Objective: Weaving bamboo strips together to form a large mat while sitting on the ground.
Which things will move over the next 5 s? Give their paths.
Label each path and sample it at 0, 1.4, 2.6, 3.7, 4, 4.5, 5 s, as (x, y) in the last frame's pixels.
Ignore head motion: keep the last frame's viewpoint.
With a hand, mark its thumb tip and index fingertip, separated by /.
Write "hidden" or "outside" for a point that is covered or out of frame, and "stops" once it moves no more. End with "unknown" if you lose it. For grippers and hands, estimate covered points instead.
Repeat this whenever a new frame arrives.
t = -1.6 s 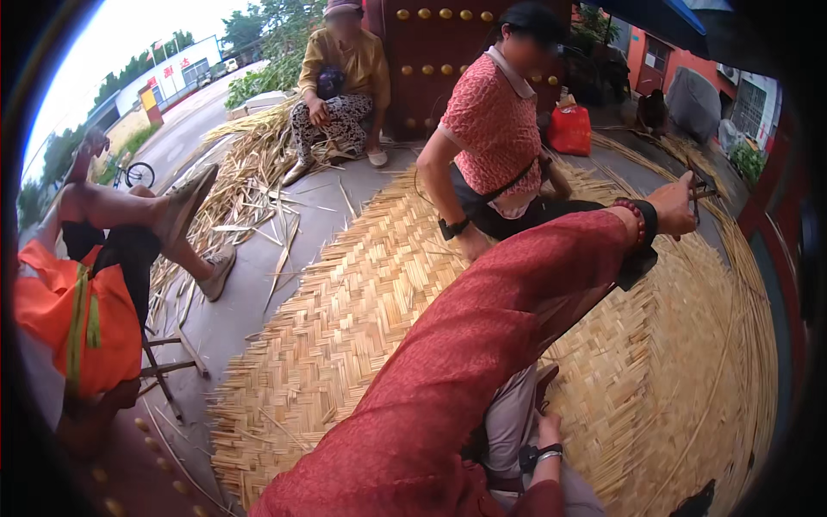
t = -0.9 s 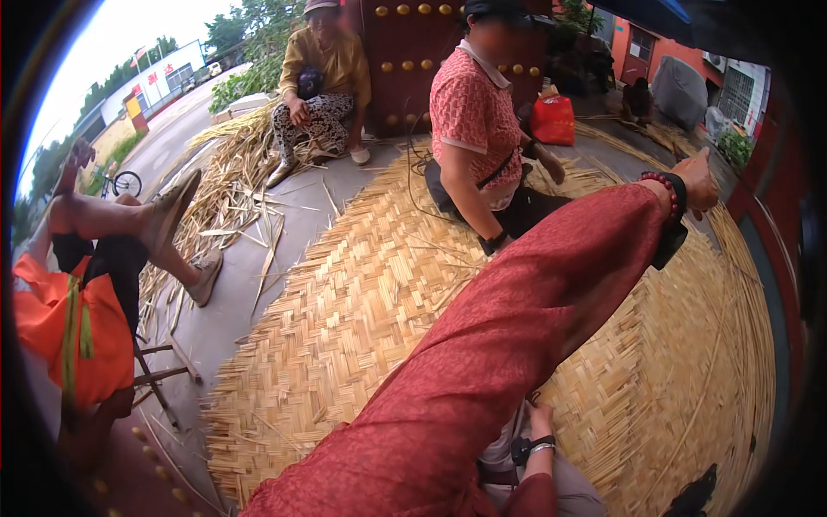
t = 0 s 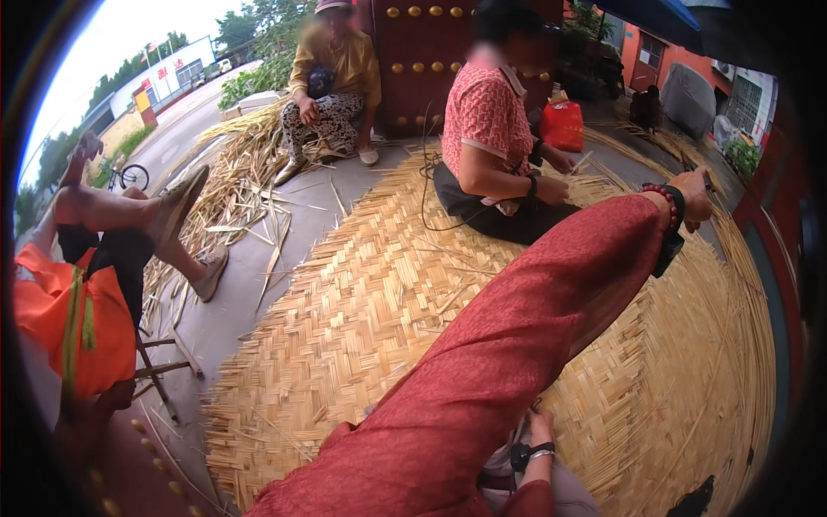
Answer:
left hand: (702, 215)/(699, 178) (480, 366)/(486, 368) (480, 365)/(484, 368) (475, 363)/(476, 366) (486, 365)/(483, 369) stops

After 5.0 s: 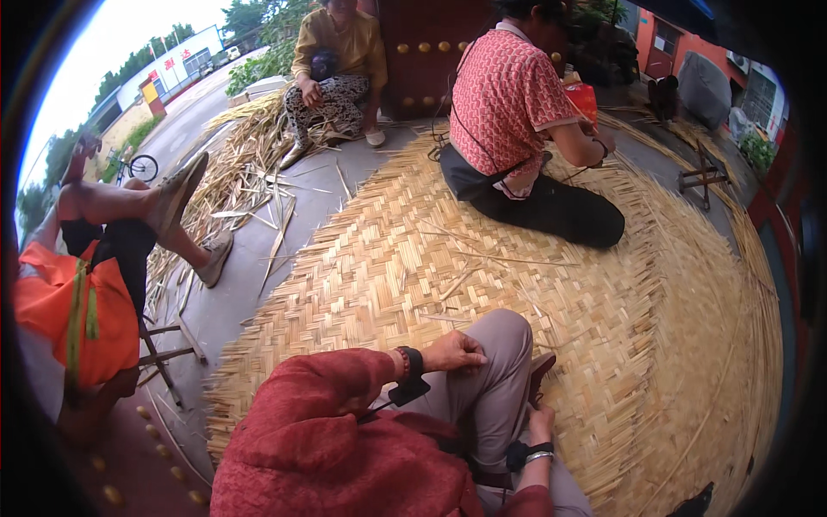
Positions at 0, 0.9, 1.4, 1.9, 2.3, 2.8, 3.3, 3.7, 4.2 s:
left hand: (484, 357)/(480, 364) (485, 352)/(477, 363) (485, 353)/(475, 364) (482, 350)/(476, 361) (490, 352)/(483, 364) (504, 370)/(499, 370) (573, 371)/(574, 367) (518, 512)/(591, 495) (583, 469)/(639, 468)

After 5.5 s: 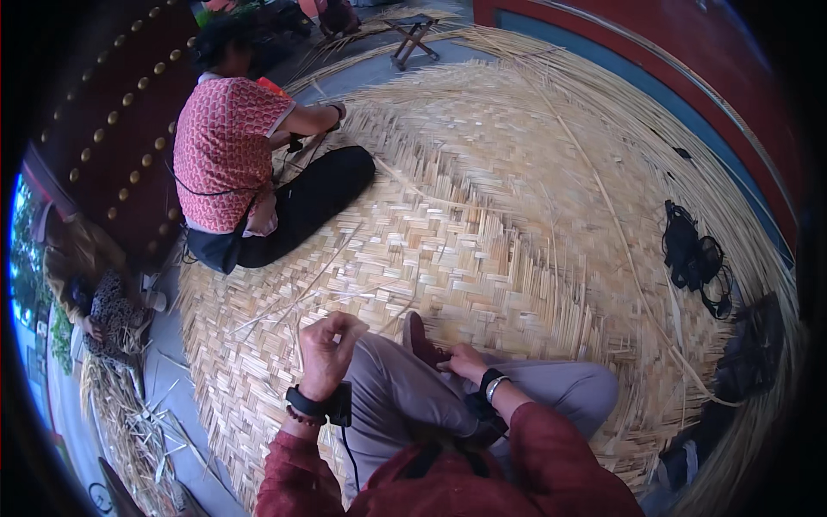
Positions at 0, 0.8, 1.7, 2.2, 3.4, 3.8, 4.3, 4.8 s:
left hand: (358, 320)/(356, 318) (369, 326)/(366, 324) stops

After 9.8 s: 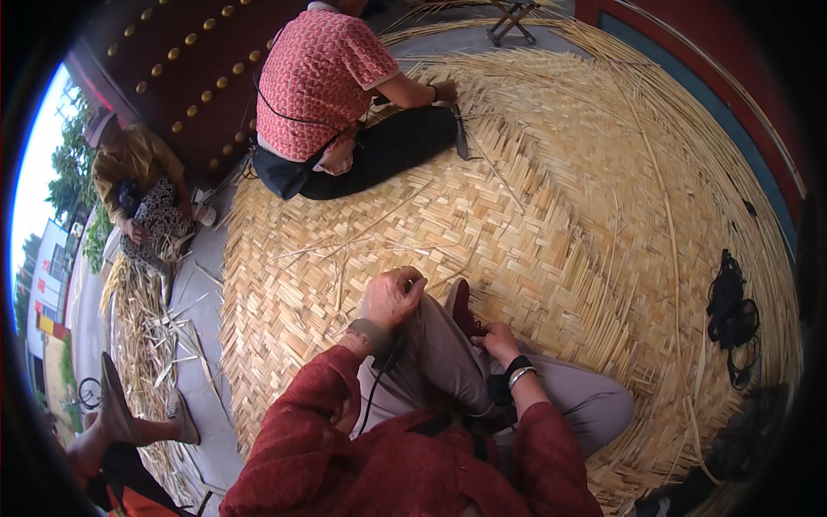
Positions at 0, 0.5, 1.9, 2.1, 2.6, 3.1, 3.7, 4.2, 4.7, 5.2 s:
left hand: (423, 281)/(419, 278) (424, 281)/(419, 278) (423, 281)/(420, 278) (423, 281)/(420, 278) (423, 281)/(420, 278) (423, 280)/(420, 276) (424, 280)/(420, 276) (424, 280)/(420, 277) (456, 306)/(449, 302) (509, 357)/(515, 346)

